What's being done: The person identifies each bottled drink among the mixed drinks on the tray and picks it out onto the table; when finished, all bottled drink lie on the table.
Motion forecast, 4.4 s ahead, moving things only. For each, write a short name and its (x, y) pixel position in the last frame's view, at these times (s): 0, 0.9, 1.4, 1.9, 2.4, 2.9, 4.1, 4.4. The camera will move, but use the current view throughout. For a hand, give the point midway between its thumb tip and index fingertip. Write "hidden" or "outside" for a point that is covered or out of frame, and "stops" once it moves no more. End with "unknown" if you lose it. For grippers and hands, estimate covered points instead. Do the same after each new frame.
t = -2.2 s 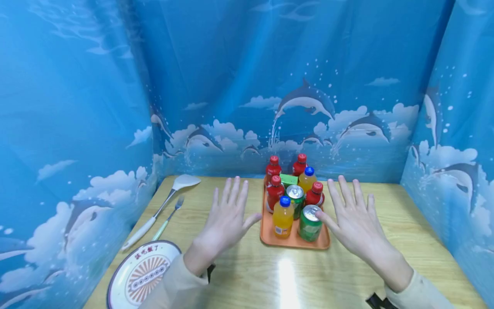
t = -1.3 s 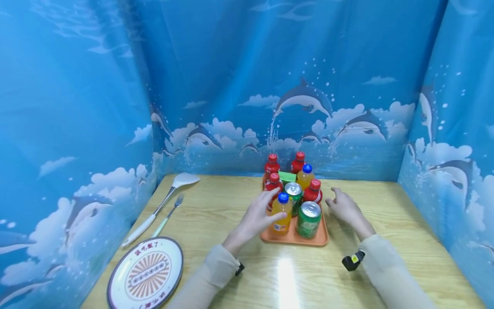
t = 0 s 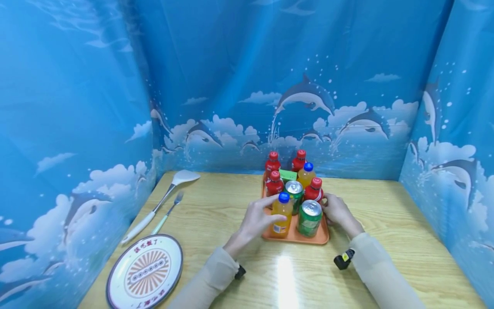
orange drink bottle with blue cap: (282, 214) (260, 201) (243, 186) (226, 174) (217, 167) stops
left hand: (284, 206) (261, 191) (244, 176) (224, 164) (214, 158) (211, 156) (210, 158) (205, 147)

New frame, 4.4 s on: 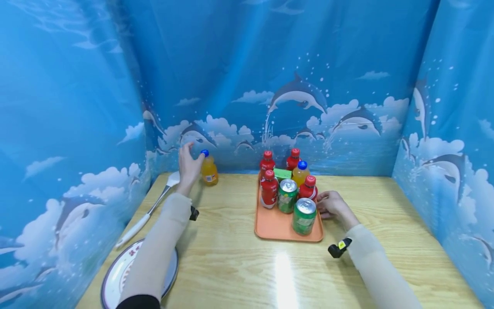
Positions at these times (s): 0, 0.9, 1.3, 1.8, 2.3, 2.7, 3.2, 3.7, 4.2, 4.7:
red drink bottle: (269, 190) (269, 190) (269, 190) (268, 189) (268, 189) (265, 185) (256, 177) (244, 169) (233, 162) (229, 165)
left hand: (198, 148) (258, 163) (269, 179) (271, 184) (270, 184) (267, 180) (257, 170) (244, 162) (233, 156) (229, 158)

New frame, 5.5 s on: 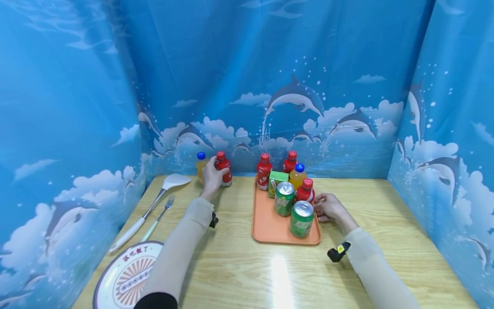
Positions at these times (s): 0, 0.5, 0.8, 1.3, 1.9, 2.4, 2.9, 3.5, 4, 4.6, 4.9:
red drink bottle: (264, 172) (264, 172) (264, 172) (264, 172) (264, 172) (265, 172) (264, 172) (260, 166) (252, 162) (246, 165) (243, 168)
left hand: (223, 162) (222, 161) (221, 151) (244, 149) (262, 166) (264, 167) (263, 168) (259, 161) (251, 157) (246, 161) (244, 163)

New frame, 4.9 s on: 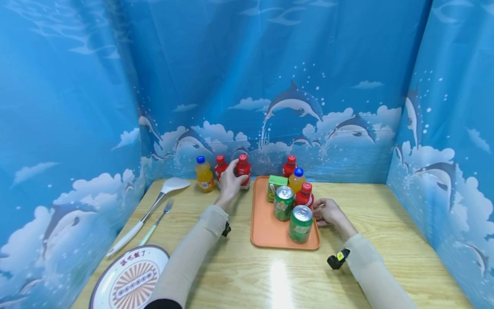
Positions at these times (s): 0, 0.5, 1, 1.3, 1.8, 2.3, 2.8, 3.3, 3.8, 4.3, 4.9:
red drink bottle: (305, 197) (305, 197) (305, 197) (305, 197) (305, 197) (305, 197) (305, 197) (305, 197) (307, 196) (312, 192) (309, 180)
left hand: (243, 167) (241, 168) (239, 166) (238, 158) (279, 166) (301, 189) (302, 194) (302, 197) (306, 194) (312, 188) (309, 172)

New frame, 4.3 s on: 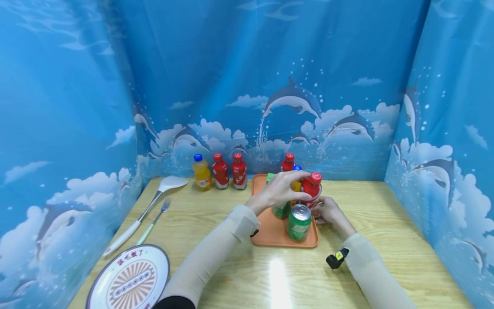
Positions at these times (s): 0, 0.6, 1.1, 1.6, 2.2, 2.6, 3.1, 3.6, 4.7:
red drink bottle: (310, 190) (307, 178) (300, 174) (269, 169) (236, 175) (213, 178) (197, 180) (190, 184) (191, 186)
left hand: (311, 186) (308, 170) (299, 166) (268, 162) (233, 168) (211, 169) (196, 172) (188, 176) (188, 167)

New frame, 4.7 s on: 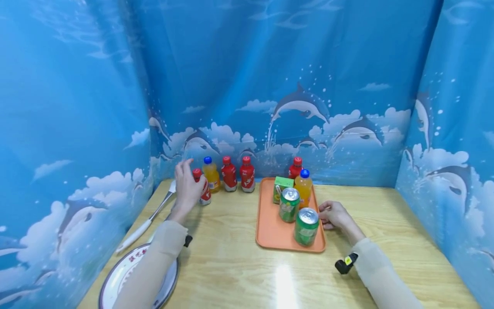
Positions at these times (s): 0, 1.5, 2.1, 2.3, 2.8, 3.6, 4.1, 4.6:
orange drink bottle with blue cap: (303, 188) (303, 188) (305, 188) (306, 189) (311, 186) (316, 172) (311, 167) (295, 162)
left hand: (199, 168) (302, 177) (307, 181) (309, 181) (316, 176) (319, 160) (313, 154) (295, 149)

